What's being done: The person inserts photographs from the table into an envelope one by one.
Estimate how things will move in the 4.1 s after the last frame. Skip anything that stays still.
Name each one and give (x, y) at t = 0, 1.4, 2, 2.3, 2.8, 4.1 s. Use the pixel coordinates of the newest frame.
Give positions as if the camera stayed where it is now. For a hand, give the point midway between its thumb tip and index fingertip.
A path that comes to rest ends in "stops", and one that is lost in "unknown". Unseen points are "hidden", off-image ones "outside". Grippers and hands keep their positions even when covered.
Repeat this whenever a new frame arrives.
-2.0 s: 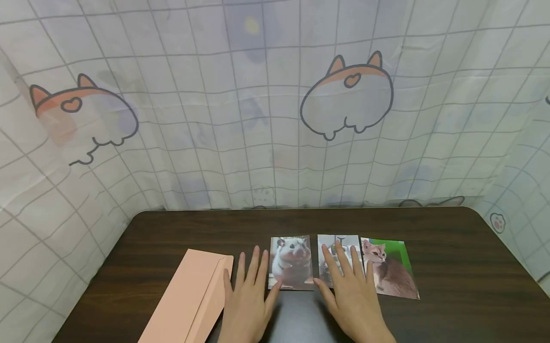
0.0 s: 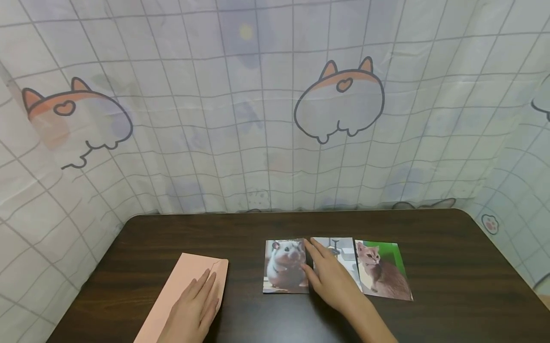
pink envelope: (181, 301) (187, 300) (187, 300) (187, 299) (188, 298) (193, 292)
left hand: (219, 279) (194, 290) (193, 290) (192, 289) (191, 286) (191, 275)
right hand: (301, 249) (301, 237) stops

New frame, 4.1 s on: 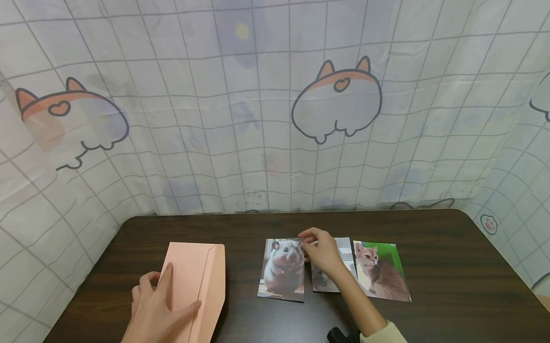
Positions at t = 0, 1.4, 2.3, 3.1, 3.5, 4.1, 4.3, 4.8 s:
pink envelope: (189, 293) (206, 274) (219, 265) (229, 261) (234, 258) (243, 257) stops
left hand: (188, 277) (205, 252) (216, 246) (226, 242) (231, 241) (239, 240) stops
right hand: (299, 239) (307, 238) (311, 234) (309, 234) (308, 234) (306, 233) (305, 233) (302, 235)

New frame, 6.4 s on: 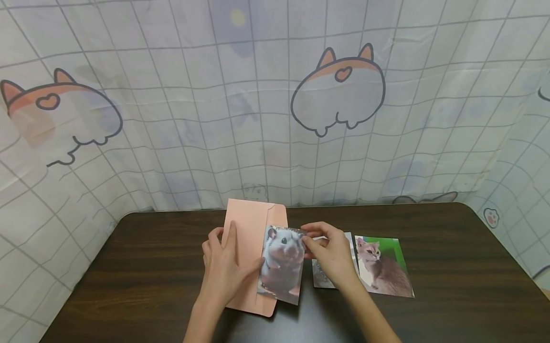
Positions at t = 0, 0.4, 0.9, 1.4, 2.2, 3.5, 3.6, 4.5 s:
pink envelope: (252, 254) (254, 255) (258, 256) (260, 257) (262, 255) (270, 255) (270, 256) (278, 257)
left hand: (248, 237) (250, 237) (253, 238) (255, 238) (257, 239) (264, 239) (265, 239) (272, 240)

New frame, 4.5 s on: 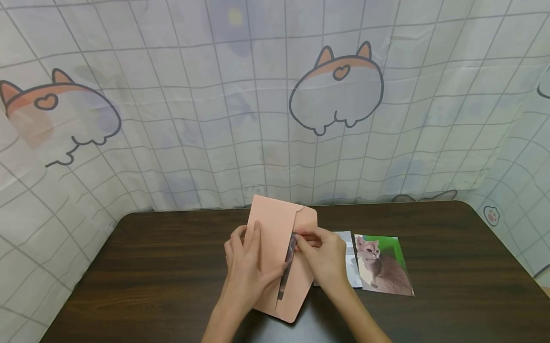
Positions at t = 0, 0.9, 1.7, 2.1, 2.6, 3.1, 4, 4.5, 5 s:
pink envelope: (278, 256) (277, 256) (272, 259) (268, 260) (259, 257) (256, 255) stops
hamster photograph: (287, 266) (286, 265) (281, 265) (276, 265) (269, 261) (265, 259) stops
left hand: (271, 239) (270, 240) (265, 241) (261, 241) (253, 239) (249, 237) stops
right hand: (294, 233) (293, 231) (296, 228) (303, 226) (314, 222) (323, 218) (335, 217) (339, 219) (341, 222)

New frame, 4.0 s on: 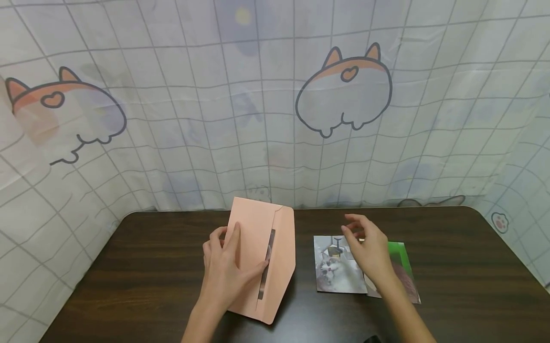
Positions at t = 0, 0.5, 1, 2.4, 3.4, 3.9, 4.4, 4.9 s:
gray and white cat photograph: (339, 264) (339, 264) (339, 264) (338, 264) (331, 266) (327, 265) (324, 263) (322, 264)
right hand: (340, 221) (344, 223) (345, 225) (348, 237) (346, 234) (343, 233) (341, 233) (339, 231)

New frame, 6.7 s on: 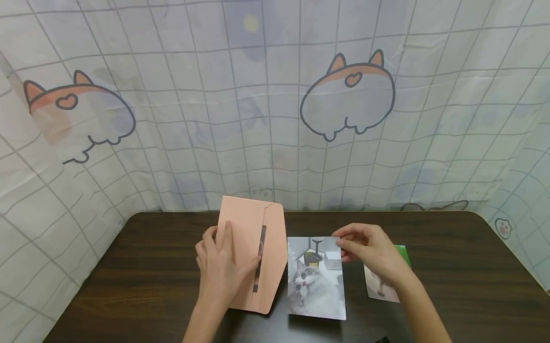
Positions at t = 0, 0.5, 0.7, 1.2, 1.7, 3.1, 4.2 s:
pink envelope: (250, 253) (254, 254) (256, 255) (260, 255) (264, 257) (267, 258) (268, 258)
hamster photograph: (260, 258) (264, 259) (266, 259) (270, 260) (273, 262) (282, 236) (272, 298)
gray and white cat photograph: (315, 276) (312, 279) (310, 280) (307, 282) (305, 283) (299, 280) (302, 268)
left hand: (245, 238) (250, 238) (251, 239) (254, 239) (257, 239) (261, 241) (263, 242)
right hand: (331, 238) (326, 240) (324, 241) (320, 242) (319, 243) (316, 244) (322, 236)

